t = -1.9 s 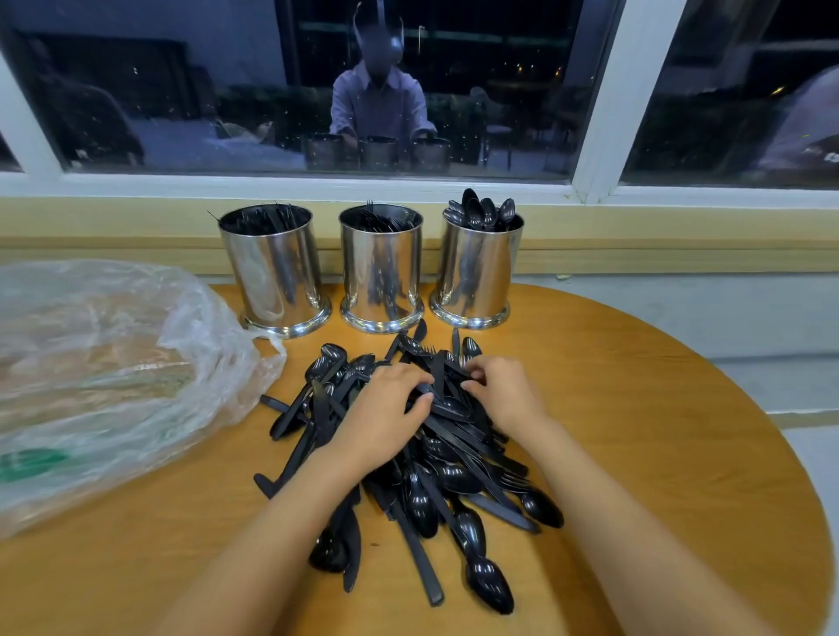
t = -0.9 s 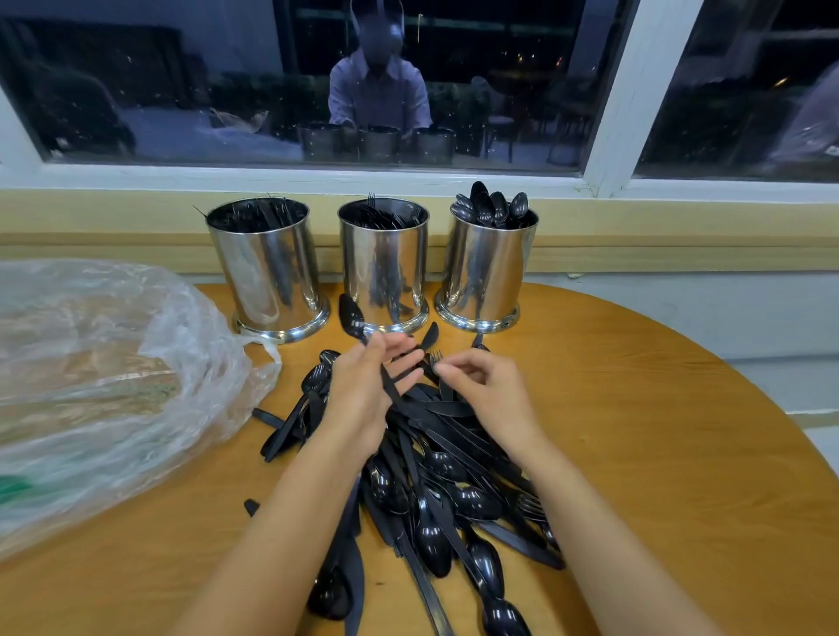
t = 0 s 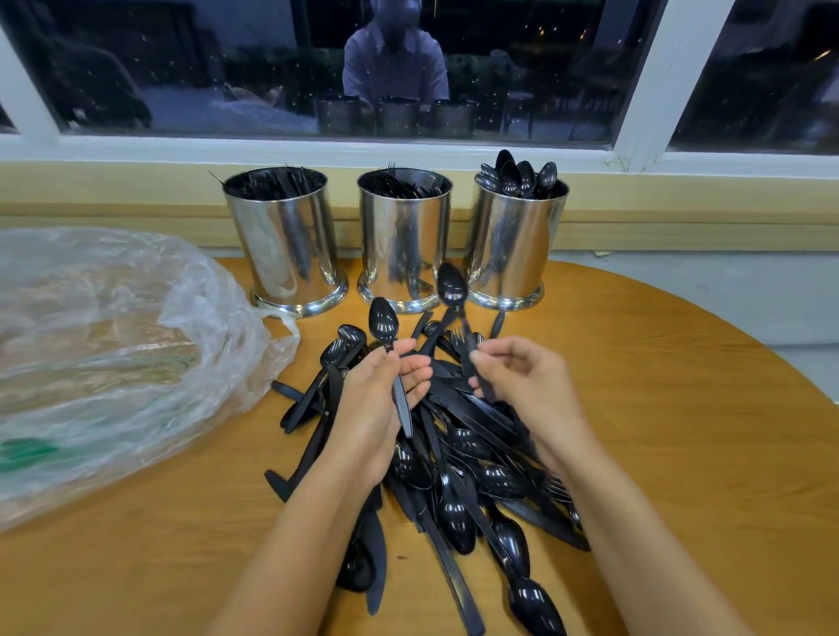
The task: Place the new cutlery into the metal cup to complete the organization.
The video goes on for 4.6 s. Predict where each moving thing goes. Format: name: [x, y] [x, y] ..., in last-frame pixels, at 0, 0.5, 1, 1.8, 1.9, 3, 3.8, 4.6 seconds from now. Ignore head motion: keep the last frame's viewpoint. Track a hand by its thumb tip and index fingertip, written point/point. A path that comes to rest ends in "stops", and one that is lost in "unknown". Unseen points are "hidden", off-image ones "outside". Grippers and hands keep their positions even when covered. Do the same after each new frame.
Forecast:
bunch of black plastic cutlery: [392, 365] [457, 378] [416, 375] [317, 361] [317, 361] [393, 377] [297, 363] [329, 359]
black plastic spoon: [464, 325] [467, 355] hidden hidden hidden hidden hidden hidden
black plastic spoon: hidden hidden hidden hidden hidden hidden [383, 352] [353, 319]
left hand: [395, 351]/[420, 341] [456, 368]/[478, 390] [448, 364]/[468, 377] [340, 338]/[353, 334] [342, 336]/[350, 337] [421, 364]/[437, 384] [325, 325]/[334, 337] [364, 314]/[371, 334]
right hand: [471, 358]/[472, 353] [488, 330]/[480, 326] [477, 347]/[467, 328] [387, 349]/[409, 345] [399, 339]/[409, 326] [398, 310]/[383, 297] [387, 354]/[387, 340] [392, 352]/[386, 345]

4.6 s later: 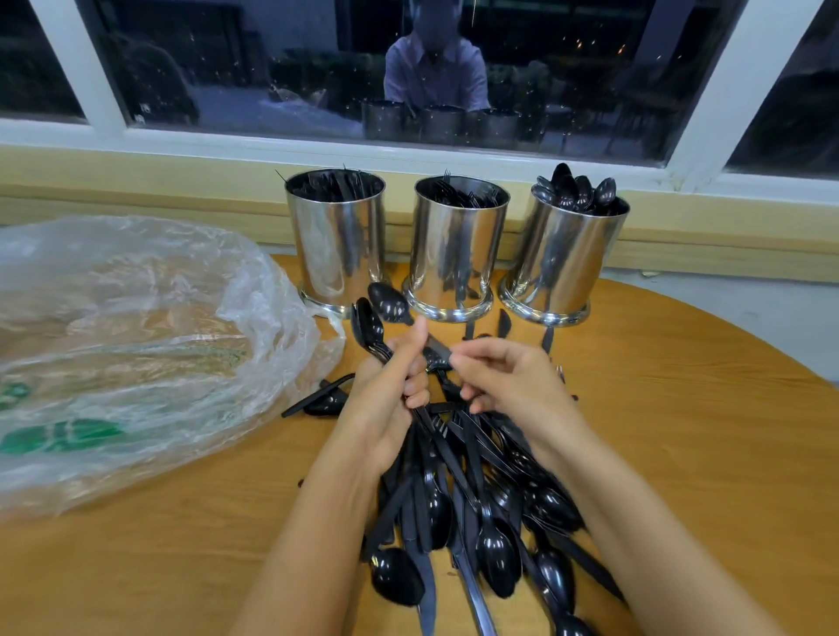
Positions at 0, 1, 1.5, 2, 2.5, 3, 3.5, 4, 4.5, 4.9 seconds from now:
bunch of black plastic cutlery: [389, 365] [503, 445] [387, 383] [398, 388] [409, 388] [452, 390] [413, 380] [439, 383] [440, 376] [418, 371]
black plastic spoon: [414, 325] [508, 414] hidden hidden hidden hidden hidden hidden hidden hidden
black plastic knife: hidden hidden [501, 405] [492, 406] [596, 367] [488, 352] [434, 363] [459, 374] hidden hidden
black plastic knife: hidden hidden hidden hidden hidden hidden [572, 355] [521, 355] hidden hidden
left hand: [431, 322]/[429, 342] [572, 463]/[563, 491] [404, 339]/[424, 336] [420, 350]/[443, 349] [437, 347]/[458, 346] [474, 362]/[501, 365] [429, 350]/[453, 349] [459, 363]/[479, 359] [455, 358]/[476, 349] [434, 353]/[452, 344]
right hand: [451, 361]/[446, 355] [493, 386]/[487, 368] [520, 390]/[515, 384] [493, 408]/[488, 373] [619, 312]/[616, 307] [538, 359]/[540, 341] [536, 385]/[523, 378] [519, 365]/[518, 352] [559, 356]/[557, 353] [551, 386]/[547, 362]

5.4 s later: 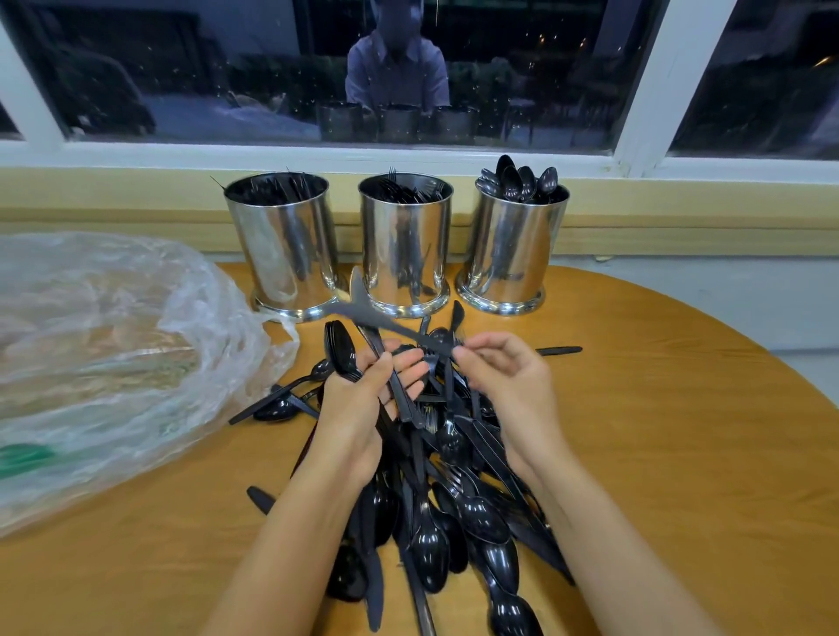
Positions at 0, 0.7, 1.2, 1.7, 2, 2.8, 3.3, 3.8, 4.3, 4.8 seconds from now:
bunch of black plastic cutlery: [367, 367] [344, 357] [365, 358] [413, 368] [400, 361] [371, 363] [342, 397] [335, 400] [358, 412] [334, 399]
black plastic knife: [477, 380] [477, 380] [483, 366] [445, 362] hidden hidden hidden hidden hidden hidden
black plastic fork: [540, 351] [540, 351] [540, 351] [540, 351] [540, 351] [535, 323] [425, 373] [315, 429] hidden hidden
left hand: [387, 354]/[404, 345] [357, 341]/[381, 336] [378, 346]/[400, 341] [427, 364]/[450, 371] [413, 351]/[433, 364] [387, 352]/[407, 353] [361, 373]/[389, 383] [363, 384]/[392, 407] [384, 423]/[406, 416] [359, 397]/[377, 388]
right hand: [455, 356]/[462, 345] [489, 357]/[486, 355] [479, 354]/[484, 335] [444, 356]/[448, 349] [480, 338]/[483, 326] [540, 330]/[550, 336] [445, 404]/[438, 390] [392, 381]/[392, 368] [370, 343]/[374, 367] [559, 414]/[554, 395]

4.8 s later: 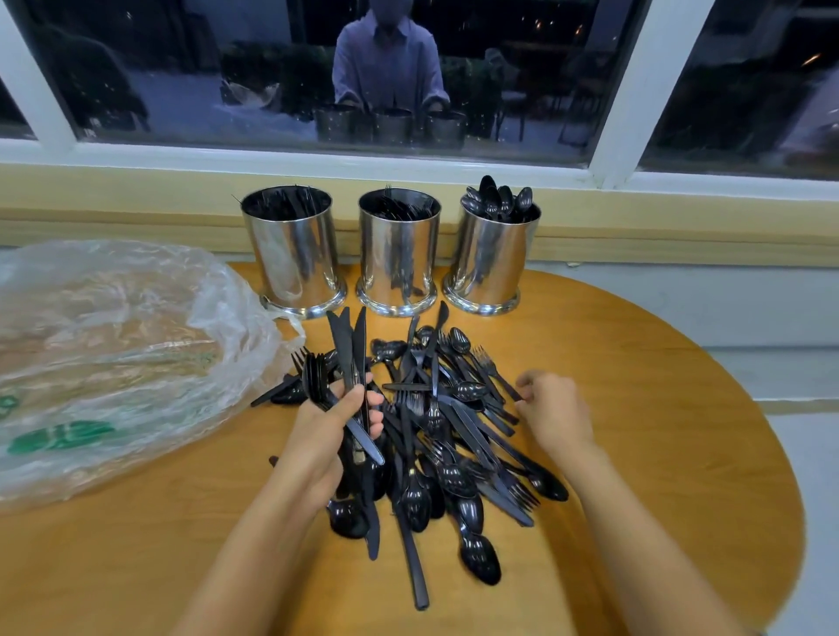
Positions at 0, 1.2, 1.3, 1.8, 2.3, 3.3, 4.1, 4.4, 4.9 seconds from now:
bunch of black plastic cutlery: [341, 387] [341, 387] [344, 386] [350, 389] [341, 390] [345, 397] [323, 387] [321, 374] [322, 374]
black plastic spoon: [471, 358] [471, 358] [463, 358] [377, 357] [339, 400] hidden hidden hidden hidden
left hand: [361, 385]/[375, 378] [352, 383]/[369, 377] [356, 383]/[373, 378] [365, 373]/[384, 373] [367, 369]/[384, 374] [368, 384]/[379, 380] [344, 372]/[356, 372] [342, 360]/[353, 360] [343, 362]/[352, 360]
right hand: [524, 401]/[521, 385] [482, 380]/[487, 364] [483, 379]/[484, 367] [422, 378]/[413, 374] [371, 432]/[368, 422] [457, 305]/[446, 296] [434, 331]/[432, 324] [426, 329]/[432, 313] [413, 332]/[422, 326]

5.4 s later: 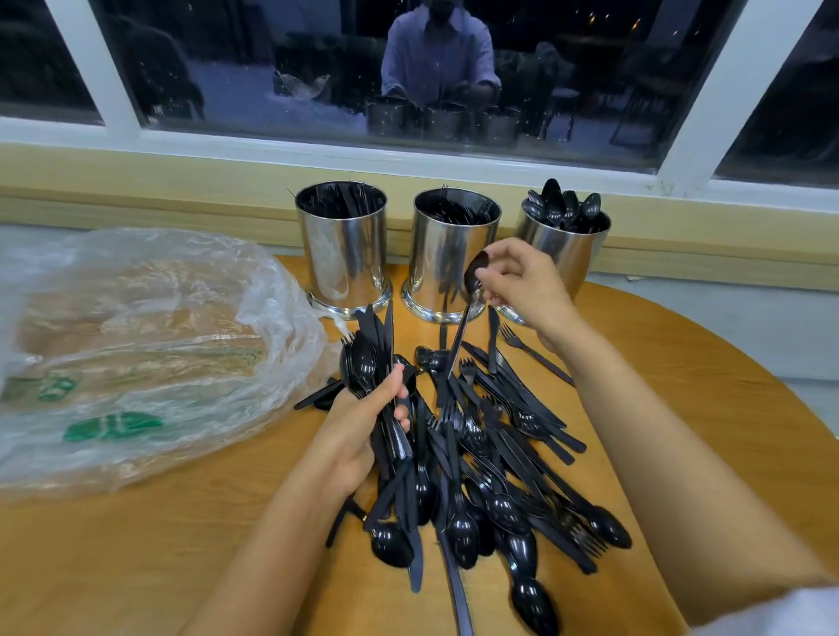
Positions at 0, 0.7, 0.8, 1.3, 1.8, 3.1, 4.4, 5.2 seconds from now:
bunch of black plastic cutlery: [376, 378] [377, 396] [362, 390] [344, 389] [369, 388] [356, 393] [341, 391] [381, 379]
black plastic spoon: [464, 312] [389, 380] hidden hidden hidden hidden hidden hidden
black plastic spoon: hidden hidden [431, 359] [429, 357] [445, 371] hidden hidden hidden
black plastic spoon: hidden hidden hidden hidden [436, 371] [436, 371] [441, 340] [403, 374]
left hand: [406, 366]/[410, 382] [415, 387]/[420, 390] [391, 376]/[402, 377] [372, 375]/[381, 370] [394, 365]/[406, 376] [387, 373]/[394, 393] [373, 381]/[374, 393] [393, 353]/[419, 381]
right hand: [480, 271]/[476, 257] [390, 345]/[387, 328] [410, 330]/[406, 313] [439, 352]/[429, 333] [464, 322]/[453, 311] [479, 323]/[484, 316] [449, 340]/[452, 348] [407, 352]/[411, 339]

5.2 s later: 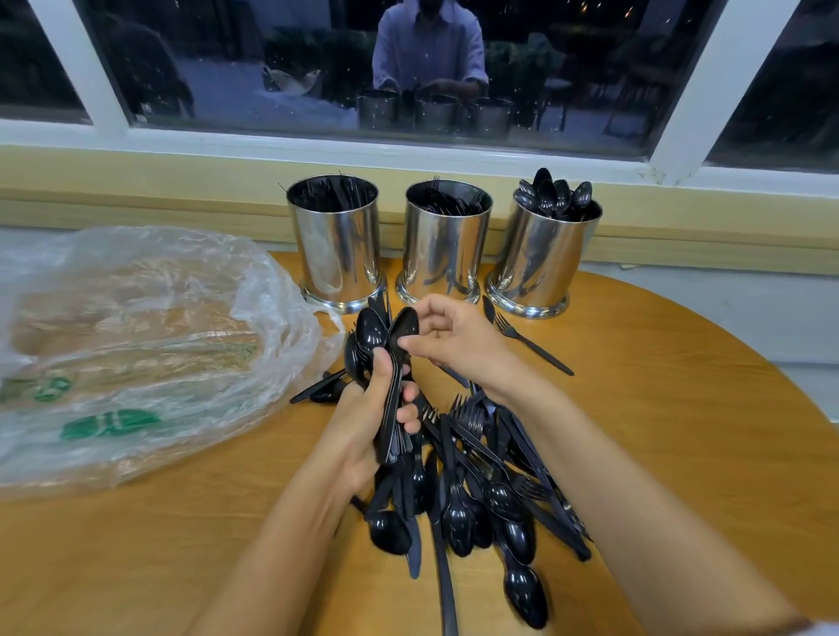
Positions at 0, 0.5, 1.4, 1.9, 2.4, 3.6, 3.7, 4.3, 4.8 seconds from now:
bunch of black plastic cutlery: [375, 370] [360, 371] [399, 376] [378, 373] [373, 376] [361, 377] [368, 381] [361, 381] [393, 372]
black plastic fork: [531, 344] [515, 331] [420, 372] hidden hidden hidden hidden hidden hidden
black plastic fork: hidden [470, 426] [470, 426] [470, 426] [470, 426] [470, 426] [470, 425] [471, 370] [431, 377]
left hand: [386, 344]/[413, 371] [394, 357]/[392, 375] [423, 357]/[439, 370] [406, 360]/[410, 361] [405, 370]/[409, 361] [395, 375]/[398, 367] [404, 380]/[404, 376] [396, 378]/[400, 374] [422, 357]/[436, 374]
right hand: [400, 342]/[404, 329] [508, 322]/[507, 316] [434, 372]/[440, 375] [513, 367]/[508, 364] [472, 346]/[480, 350] [474, 396]/[482, 396] [462, 405]/[479, 405] [482, 320]/[483, 315] [422, 317]/[418, 304]

